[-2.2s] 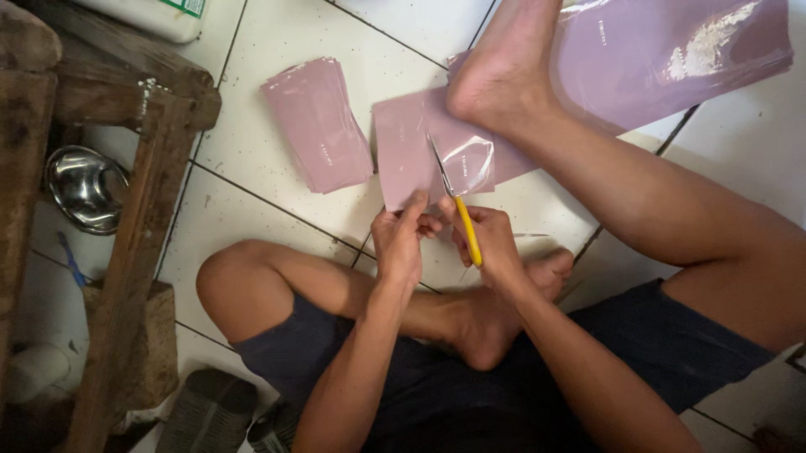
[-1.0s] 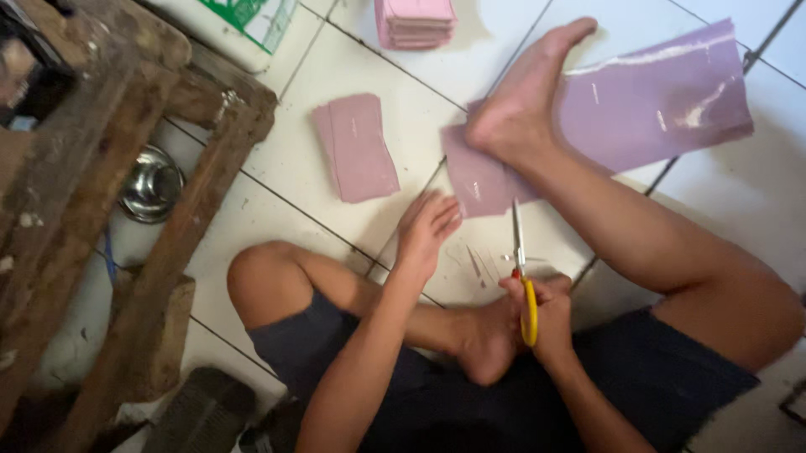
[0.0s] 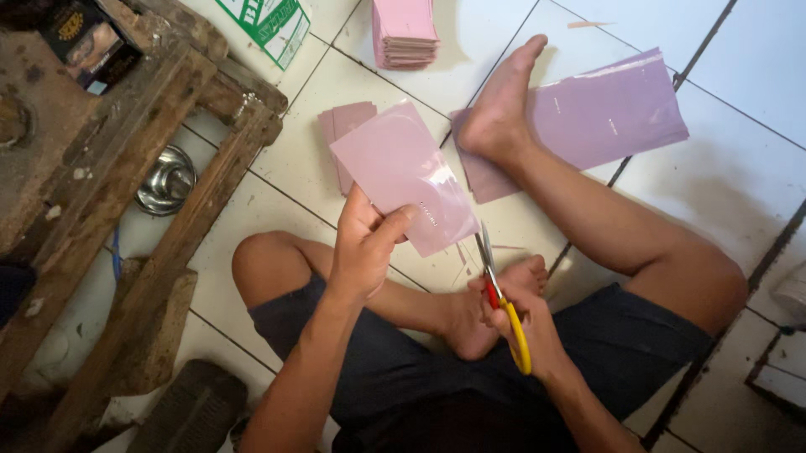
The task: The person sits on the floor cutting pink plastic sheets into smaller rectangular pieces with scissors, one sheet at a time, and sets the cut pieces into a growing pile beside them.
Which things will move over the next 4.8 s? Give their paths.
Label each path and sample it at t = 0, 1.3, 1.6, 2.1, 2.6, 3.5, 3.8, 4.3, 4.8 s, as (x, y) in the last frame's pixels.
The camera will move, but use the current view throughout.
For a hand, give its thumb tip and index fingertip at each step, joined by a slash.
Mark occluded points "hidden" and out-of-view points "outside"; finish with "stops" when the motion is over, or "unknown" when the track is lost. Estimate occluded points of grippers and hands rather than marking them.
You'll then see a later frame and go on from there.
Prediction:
scissors with yellow and red handles: (497, 293) (496, 316) (498, 312) (502, 310) (506, 321) (501, 328) (513, 315) (503, 314) (497, 319)
small pink plastic rectangle: (407, 179) (413, 239) (425, 244) (446, 261) (457, 280) (350, 157) stops
glossy pink plastic sheet: (576, 125) (576, 125) (576, 125) (576, 125) (576, 125) (576, 125) (576, 125) (574, 133) (529, 160)
left hand: (409, 210)/(399, 171) (411, 247)/(412, 217) (421, 255)/(424, 229) (440, 272)/(445, 246) (451, 292)/(454, 266) (385, 193)/(378, 173) (490, 214)/(479, 186) (483, 177)/(482, 178) (412, 209)/(416, 205)
right hand: (492, 314)/(477, 288) (486, 334)/(480, 321) (488, 331)/(479, 313) (490, 326)/(487, 327) (496, 325)/(497, 355) (499, 338)/(498, 365) (505, 324)/(497, 344) (492, 323)/(478, 330) (485, 329)/(478, 346)

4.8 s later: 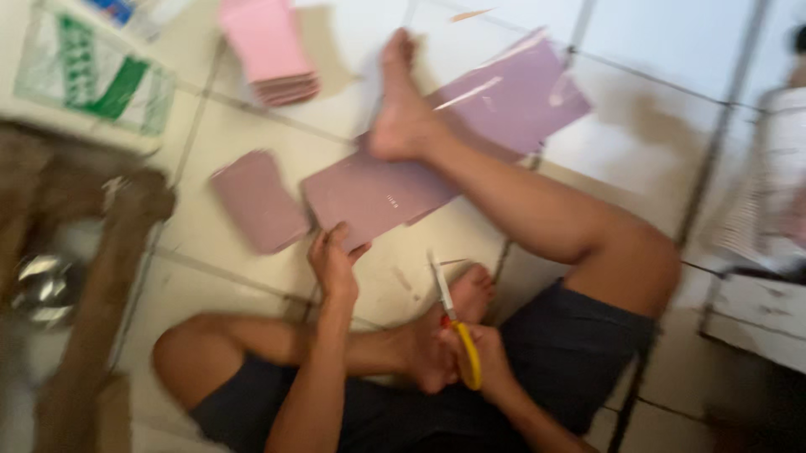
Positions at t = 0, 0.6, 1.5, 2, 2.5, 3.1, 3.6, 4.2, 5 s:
scissors with yellow and red handles: (453, 317) (418, 280) (405, 255) (388, 232) (408, 233) (442, 298) (414, 286) (405, 273) (372, 212)
glossy pink plastic sheet: (441, 154) (437, 153) (428, 162) (424, 157) (451, 139) (450, 140) (397, 180) (398, 184) (415, 175)
left hand: (342, 228)/(346, 222) (361, 241)/(370, 241) (361, 246)/(370, 249) (364, 246)/(374, 245) (287, 241)/(292, 236) (386, 215)/(392, 220) (358, 239)/(366, 238) stops
right hand: (443, 330)/(441, 348) (421, 280)/(408, 308) (400, 264)/(412, 282) (380, 235)/(396, 260) (403, 237)/(402, 258) (435, 310)/(446, 326) (415, 286)/(403, 311) (397, 280)/(403, 300) (368, 212)/(375, 242)

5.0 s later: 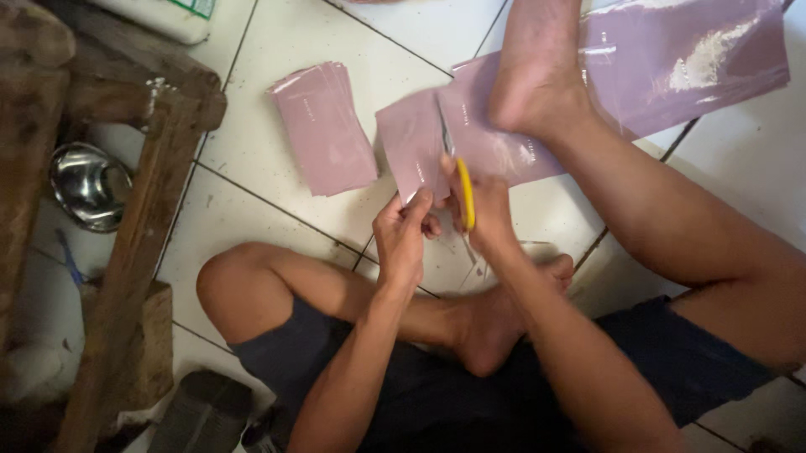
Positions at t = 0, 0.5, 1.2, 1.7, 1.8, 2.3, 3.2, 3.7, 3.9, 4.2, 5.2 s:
scissors with yellow and red handles: (453, 161) (492, 198) (508, 286) (479, 236) (481, 236) (480, 224) (458, 149) (510, 221) (501, 258) (511, 287) (474, 228)
glossy pink plastic sheet: (523, 126) (542, 106) (491, 131) (483, 139) (483, 140) (480, 140) (493, 138) (495, 135) (502, 134) (461, 140) (455, 140)
small pink plastic rectangle: (413, 145) (317, 112) (324, 129) (324, 129) (324, 129) (324, 129) (324, 129) hidden hidden hidden hidden
small pink plastic rectangle: hidden hidden hidden hidden hidden hidden (419, 143) (322, 126) stops
left hand: (425, 191)/(433, 190) (336, 164)/(341, 159) (428, 190)/(433, 190) (431, 193)/(435, 193) (431, 193)/(434, 192) (429, 193)/(434, 193) (425, 190)/(433, 191) (379, 184)/(399, 186) (471, 167)/(474, 177) (430, 184)/(436, 179) (434, 192)/(439, 191)
right hand: (449, 160)/(448, 198) (483, 199)/(470, 220) (512, 292)/(493, 316) (472, 240)/(457, 258) (473, 239)/(461, 259) (470, 229)/(473, 257) (453, 155)/(460, 197) (500, 227)/(488, 245) (493, 268)/(490, 286) (516, 293)/(496, 316) (465, 231)/(464, 257)

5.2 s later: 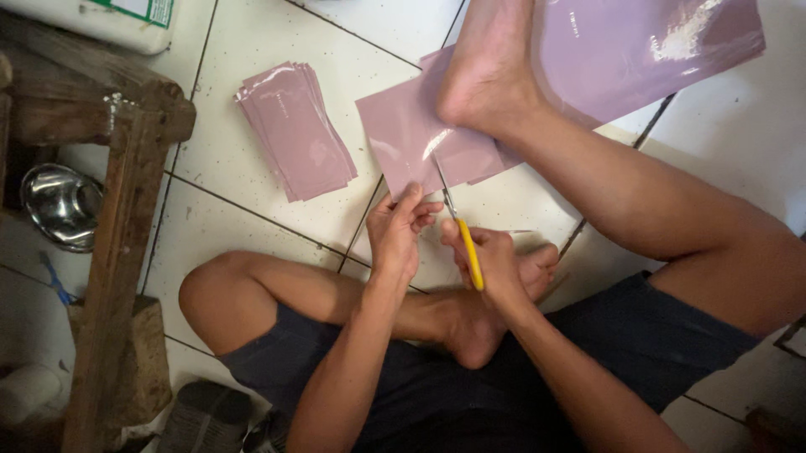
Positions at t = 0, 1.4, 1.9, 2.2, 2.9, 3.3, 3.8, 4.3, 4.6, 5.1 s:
scissors with yellow and red handles: (457, 220) (442, 181) (444, 149) (472, 170) (508, 225) (499, 217) (491, 233) (497, 297) (501, 299) (508, 301)
glossy pink plastic sheet: (428, 135) (429, 132) (453, 143) (453, 143) (461, 132) (408, 147) (374, 214) (408, 284) (420, 294) (438, 298)
small pink plastic rectangle: hidden hidden (401, 137) (342, 158) (284, 130) stops
left hand: (415, 187)/(420, 185) (410, 184)/(416, 184) (415, 188)/(423, 189) (355, 184)/(352, 168) (426, 142)/(429, 140) (397, 163)/(393, 152) (367, 236)/(348, 194) (392, 301)/(380, 250) (402, 312)/(395, 260) (421, 320)/(419, 274)
right hand: (448, 224)/(450, 250) (433, 178)/(432, 213) (437, 154)/(435, 188) (462, 171)/(452, 197) (492, 234)/(493, 245) (485, 228)/(482, 229) (485, 242)/(469, 252) (482, 329)/(477, 291) (485, 322)/(481, 295) (494, 310)/(486, 316)

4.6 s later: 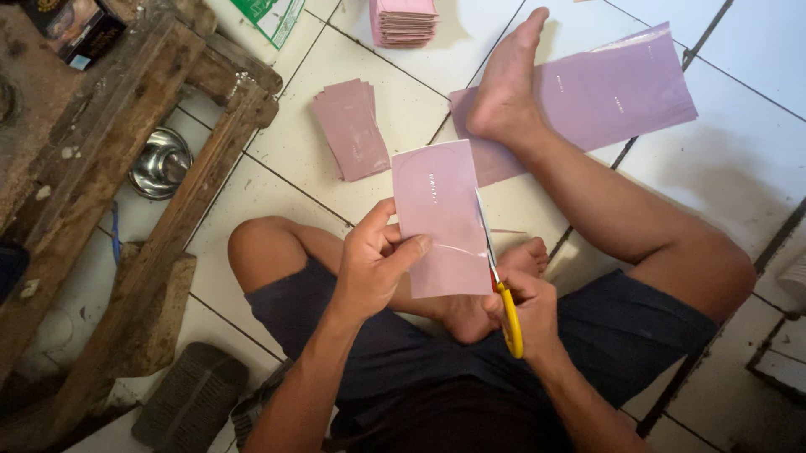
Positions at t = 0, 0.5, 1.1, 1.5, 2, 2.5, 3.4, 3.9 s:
glossy pink plastic sheet: (442, 219) (454, 233) (462, 271) (392, 194) (351, 124) stops
left hand: (425, 241)/(425, 202) (437, 255)/(440, 221) (453, 286)/(461, 263) (384, 208)/(387, 193) (373, 161)/(356, 138) (496, 186)/(490, 163) (462, 109)/(465, 101) (476, 140)/(480, 139)
right hand: (484, 296)/(482, 283) (492, 286)/(485, 296) (497, 293)/(496, 325) (495, 283)/(481, 296) (499, 276)/(483, 292) (504, 272)/(483, 287) (500, 274)/(481, 288) (491, 274)/(476, 286)

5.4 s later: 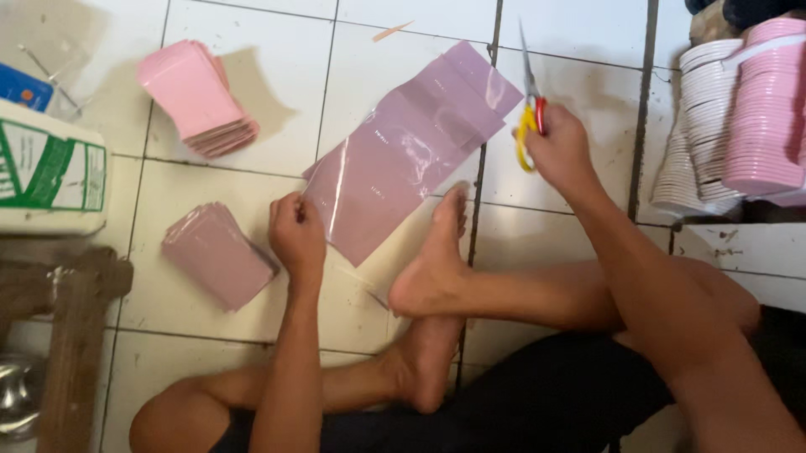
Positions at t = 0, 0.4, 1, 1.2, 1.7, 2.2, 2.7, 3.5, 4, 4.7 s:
scissors with yellow and red handles: (530, 103) (490, 112) (533, 84) (529, 83) (547, 85) (472, 276) (411, 308) (388, 287) (373, 271) (329, 227)
long glossy pink plastic sheet: (405, 154) (399, 153) (393, 143) (391, 142) (398, 153) (393, 153) (394, 153) (396, 166) (397, 165) (398, 148)
left hand: (306, 199)/(303, 193) (296, 203)/(291, 198) (281, 193)/(280, 194) (318, 205)/(314, 209) (300, 247)/(295, 236) (328, 259)/(333, 254) (333, 262)/(340, 259) (329, 277)/(335, 275) (328, 278)/(336, 277) (318, 277)/(325, 272)
right hand: (517, 125)/(527, 123) (492, 123)/(499, 110) (518, 94)/(531, 86) (511, 99)/(521, 93) (540, 85)/(538, 80) (468, 296)/(458, 315) (422, 304)/(413, 336) (383, 297)/(398, 314) (371, 282)/(388, 296) (324, 232)/(346, 258)

